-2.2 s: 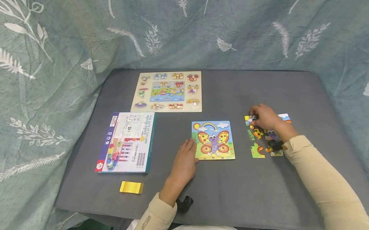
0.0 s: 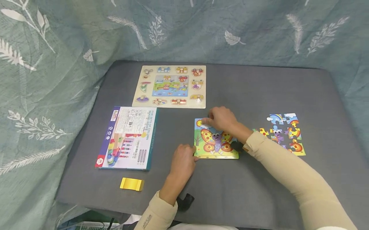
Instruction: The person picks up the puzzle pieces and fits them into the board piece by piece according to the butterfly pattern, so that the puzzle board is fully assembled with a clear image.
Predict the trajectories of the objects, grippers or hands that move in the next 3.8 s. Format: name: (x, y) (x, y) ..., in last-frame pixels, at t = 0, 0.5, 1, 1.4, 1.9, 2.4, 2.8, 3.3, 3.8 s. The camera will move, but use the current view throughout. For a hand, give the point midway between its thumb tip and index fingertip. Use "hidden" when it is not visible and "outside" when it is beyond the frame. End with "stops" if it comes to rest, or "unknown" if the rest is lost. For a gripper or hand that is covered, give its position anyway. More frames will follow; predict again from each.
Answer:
tree and wing puzzle piece: (261, 132) (261, 132) (262, 131) (226, 126) (203, 135) stops
rainbow puzzle piece: (276, 119) (276, 119) (276, 119) (276, 119) (276, 119) (276, 119) (276, 119) (267, 118) (259, 116)
right hand: (200, 120) (254, 120) (253, 130) (217, 126) (196, 132) stops

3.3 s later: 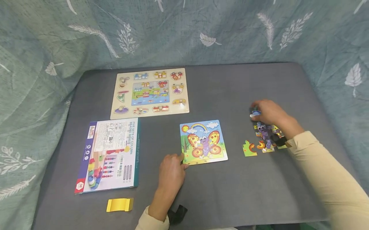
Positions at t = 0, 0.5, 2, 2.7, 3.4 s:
rainbow puzzle piece: (248, 115) (241, 114) (201, 129) stops
cloud corner puzzle piece: (273, 113) (273, 113) (271, 112) (240, 116) (214, 127)

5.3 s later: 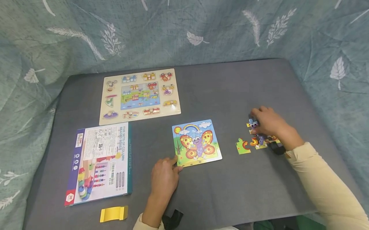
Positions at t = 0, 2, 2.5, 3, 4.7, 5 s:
butterfly face puzzle piece: (254, 125) (195, 141) stops
green grass corner puzzle piece: (243, 147) (243, 147) (239, 145) (209, 137) (185, 155) (185, 155)
butterfly lower body puzzle piece: (258, 143) (258, 143) (258, 143) (258, 143) (257, 143) (245, 140)
right hand: (240, 124) (207, 133) (232, 145) (200, 133) (249, 143) (239, 139)

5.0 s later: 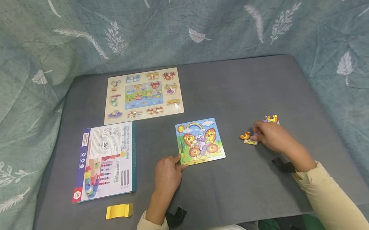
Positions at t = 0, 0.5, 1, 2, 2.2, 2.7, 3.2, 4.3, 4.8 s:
butterfly lower body puzzle piece: (249, 138) (208, 139) (208, 137) (209, 138) (209, 137) (209, 137) (206, 138) (198, 152) (200, 149)
left hand: (177, 158) (177, 158) (176, 158) (176, 158) (176, 158) (176, 158) (177, 158) (184, 153) (184, 152)
right hand: (243, 137) (203, 134) (203, 132) (209, 134) (209, 135) (208, 137) (201, 133) (198, 146) (199, 146)

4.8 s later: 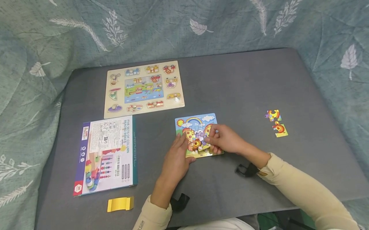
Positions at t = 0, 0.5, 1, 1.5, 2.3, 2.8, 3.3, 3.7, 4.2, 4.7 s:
yellow spotted wing puzzle piece: (273, 115) (273, 115) (267, 112) (269, 114) (209, 131) stops
orange wing corner puzzle piece: (280, 129) (280, 129) (280, 129) (280, 129) (280, 129) (280, 129) (281, 128) (266, 124) (215, 138) (214, 142)
right hand: (199, 141) (197, 145) (251, 111) (260, 114) (203, 129) (206, 128) (268, 126) (253, 123) (204, 135) (205, 140)

